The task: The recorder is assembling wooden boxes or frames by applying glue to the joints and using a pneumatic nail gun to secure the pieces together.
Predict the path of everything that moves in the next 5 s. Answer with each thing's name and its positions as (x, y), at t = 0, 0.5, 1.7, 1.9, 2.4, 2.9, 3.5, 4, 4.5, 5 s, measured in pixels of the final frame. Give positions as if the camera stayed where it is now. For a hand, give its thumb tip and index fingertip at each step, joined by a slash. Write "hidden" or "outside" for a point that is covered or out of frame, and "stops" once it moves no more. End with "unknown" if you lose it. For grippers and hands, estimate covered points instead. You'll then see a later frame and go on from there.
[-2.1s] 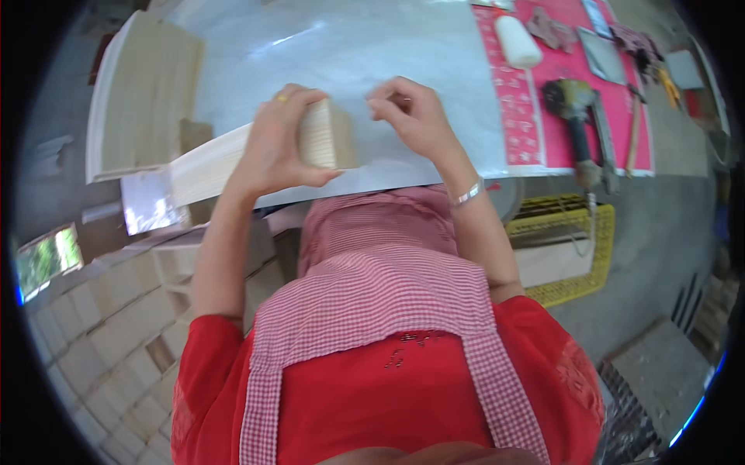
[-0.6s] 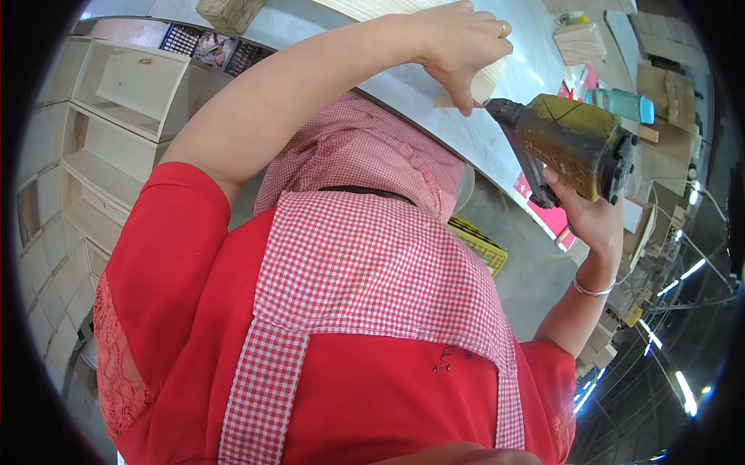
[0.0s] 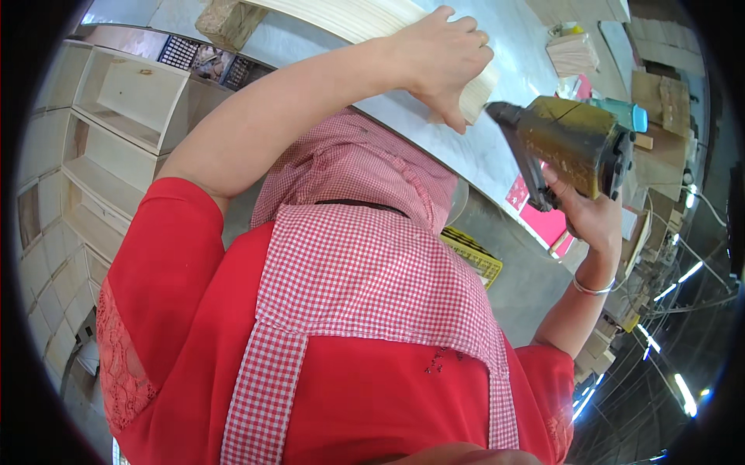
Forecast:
pneumatic nail gun: (565, 145) (569, 113) (554, 198) (562, 207) stops
long pale wooden board: (378, 21) (364, 20) (440, 50) (406, 75) (408, 79) (385, 66) (414, 54) (419, 56) stops
small wooden end piece: hidden hidden hidden hidden (573, 73) (499, 159) (480, 126) (479, 124) (479, 125) (508, 139)
left hand: (457, 114)/(475, 57) (452, 118)/(469, 60) (409, 2)/(405, 3) (345, 49)/(345, 44) (403, 154)/(401, 147) (441, 154)/(477, 116) (477, 147)/(518, 103) unknown
right hand: (547, 171)/(557, 145) (553, 132)/(560, 115) (541, 203)/(560, 200) (561, 120)/(585, 131) (550, 57)/(575, 88) (485, 160)/(497, 154) (459, 135)/(501, 116) (456, 134)/(499, 115) (457, 135)/(500, 115) (467, 166)/(523, 127)

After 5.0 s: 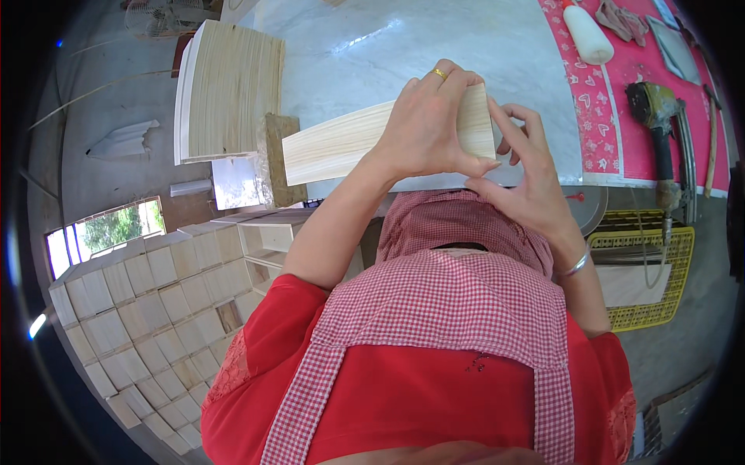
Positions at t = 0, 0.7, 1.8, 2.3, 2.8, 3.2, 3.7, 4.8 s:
pneumatic nail gun: (658, 128) (658, 128) (655, 118) (652, 113) (489, 185) (499, 167) (453, 154) (648, 82)
long pale wooden board: (370, 137) hidden (385, 128) (392, 112) (395, 112) (393, 118) (393, 119) (399, 147)
small wooden end piece: hidden hidden (312, 182) (323, 174) (323, 169) (321, 175) (322, 175) (292, 153)
small wooden end piece: (491, 122) (491, 123) hidden (497, 150) (496, 151) (489, 156) (494, 156) (480, 87)
right hand: (474, 184)/(491, 97) (472, 180)/(486, 100) (651, 154)/(676, 136) (666, 143)/(675, 129) (608, 180)/(606, 123) (626, 168)/(617, 113) (607, 142)/(607, 88) (679, 119)/(683, 82)

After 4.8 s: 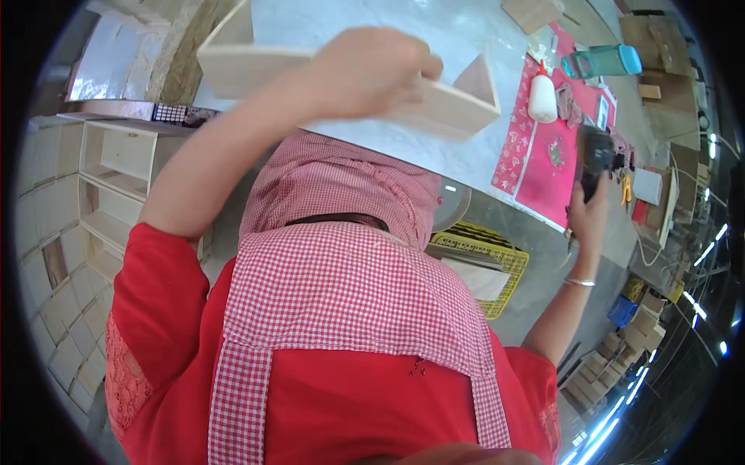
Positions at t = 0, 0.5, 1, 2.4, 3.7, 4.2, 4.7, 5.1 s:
pneumatic nail gun: (594, 160) (558, 159) (563, 183) stops
white glue bottle with red nozzle: (542, 96) (542, 96) (565, 100) (329, 29) (558, 174) (562, 163) (374, 80) (317, 46)
long pale wooden board: (343, 87) (363, 105) (371, 110) (380, 95) (365, 87) (367, 85) (367, 96) (374, 96)
small wooden end piece: (229, 31) (245, 61) (276, 56) (317, 58) (239, 42) (240, 41) (292, 51) (299, 57)
small wooden end piece: (477, 86) (482, 128) (484, 135) (502, 126) (471, 113) (471, 111) (482, 116) (490, 120)
left hand: (416, 104)/(417, 78) (397, 140)/(409, 121) (401, 134)/(411, 95) (409, 125)/(405, 76) (360, 110)/(364, 56) (362, 110)/(364, 55) (398, 121)/(389, 65) (402, 120)/(395, 62)
right hand: (575, 182)/(593, 165) (554, 148)/(579, 140) (559, 93)/(577, 103) (359, 39)/(399, 4) (556, 171)/(585, 157) (564, 160)/(587, 147) (416, 80)/(452, 54) (352, 38)/(391, 15)

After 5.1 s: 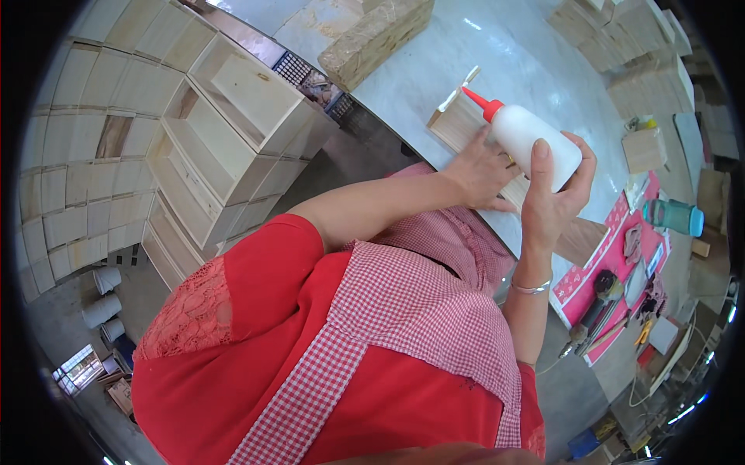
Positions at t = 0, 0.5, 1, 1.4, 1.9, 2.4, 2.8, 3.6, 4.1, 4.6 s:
white glue bottle with red nozzle: (532, 144) (641, 237) (615, 232) stops
small wooden end piece: (454, 105) (413, 78) (422, 80) (431, 81) stops
small wooden end piece: (581, 242) (571, 233) (565, 238) (565, 238) (565, 238) (565, 238) (565, 232) (563, 222) (547, 207) (546, 206)
long pale wooden board: hidden hidden hidden outside outside (588, 153) (562, 143) (529, 142) (519, 140) (518, 140)
left hand: (515, 207)/(532, 157) (488, 193)/(510, 147) (492, 90)/(506, 48) outside unknown
right hand: (540, 142)/(567, 135) (635, 246)/(642, 250) (614, 227)/(620, 239) (612, 255)/(619, 261) (634, 253)/(646, 250) (628, 241)/(624, 219) (600, 237)/(591, 226) (529, 240)/(576, 204) (517, 224)/(563, 189) (519, 225)/(563, 189)

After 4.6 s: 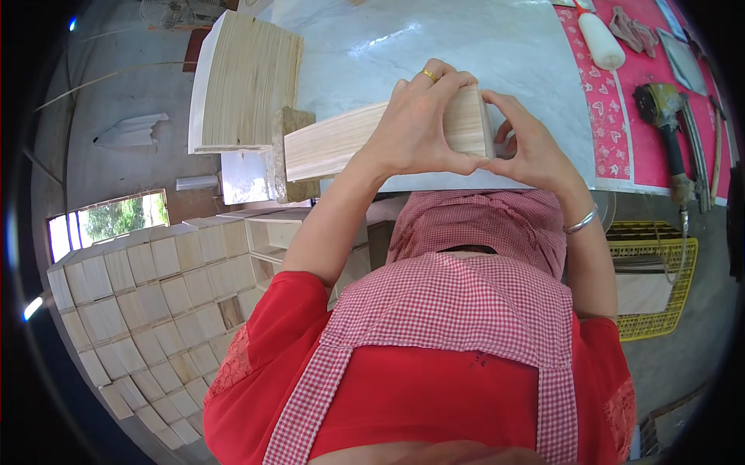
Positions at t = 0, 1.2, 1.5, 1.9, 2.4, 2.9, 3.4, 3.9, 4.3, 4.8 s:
pneumatic nail gun: (668, 126) (668, 126) (668, 126) (668, 126) (668, 126) (662, 120) (679, 107) (564, 142) (554, 139) (544, 129)
small wooden end piece: (488, 124) (488, 121) (487, 119) (486, 120) (485, 119) (486, 137) (487, 154) stops
long pale wooden board: (370, 136) (370, 138) (368, 137) (369, 135) (368, 135) (380, 131) (391, 117) stops
left hand: (474, 162)/(470, 84) (475, 159)/(469, 83) (473, 155)/(467, 80) (472, 158)/(466, 81) (472, 157)/(464, 79) (485, 152)/(475, 77) (496, 146)/(485, 72) (485, 153)/(472, 94) unknown
right hand: (484, 166)/(484, 94) (483, 174)/(487, 137) (489, 163)/(488, 139) (487, 164)/(492, 130) (474, 204)/(494, 132) (668, 135)/(675, 128) (679, 126)/(688, 117) (600, 176)/(598, 119) (594, 169)/(585, 114) (591, 167)/(585, 110)

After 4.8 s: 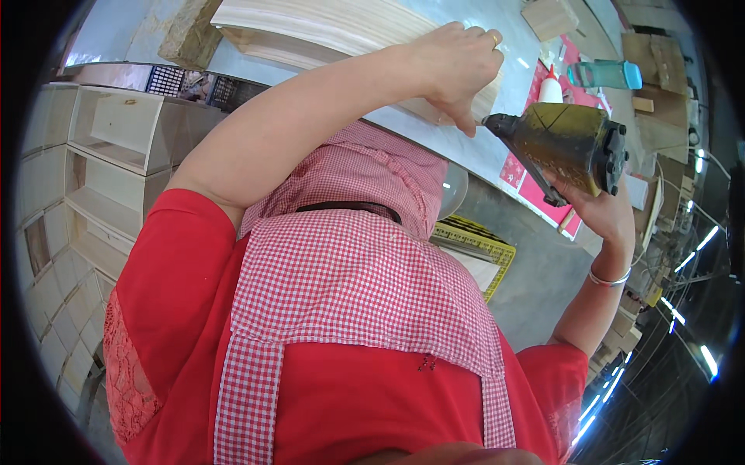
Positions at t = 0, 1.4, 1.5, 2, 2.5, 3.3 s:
pneumatic nail gun: (561, 148) (572, 98) (572, 98) (595, 175) (602, 177) (564, 104)
long pale wooden board: (314, 56) (314, 56) (314, 56) (364, 88) (446, 129) (446, 129)
small wooden end piece: (234, 38) (234, 38) (234, 38) (241, 47) (399, 70) (415, 81)
small wooden end piece: (446, 119) hidden hidden (465, 115) hidden hidden
long pale wooden board: (359, 29) (357, 38) (359, 34) (370, 37) (479, 96) (464, 88)
left hand: (463, 118)/(480, 65) (466, 130)/(481, 75) (472, 136)/(485, 89) (355, 90)/(349, 51) (412, 179)/(428, 172) (436, 40)/(423, 49)
right hand: (551, 179)/(565, 148) (562, 127)/(571, 103) (561, 128)/(571, 103) (578, 200)/(594, 177) (586, 199)/(600, 185) (556, 151)/(566, 105)

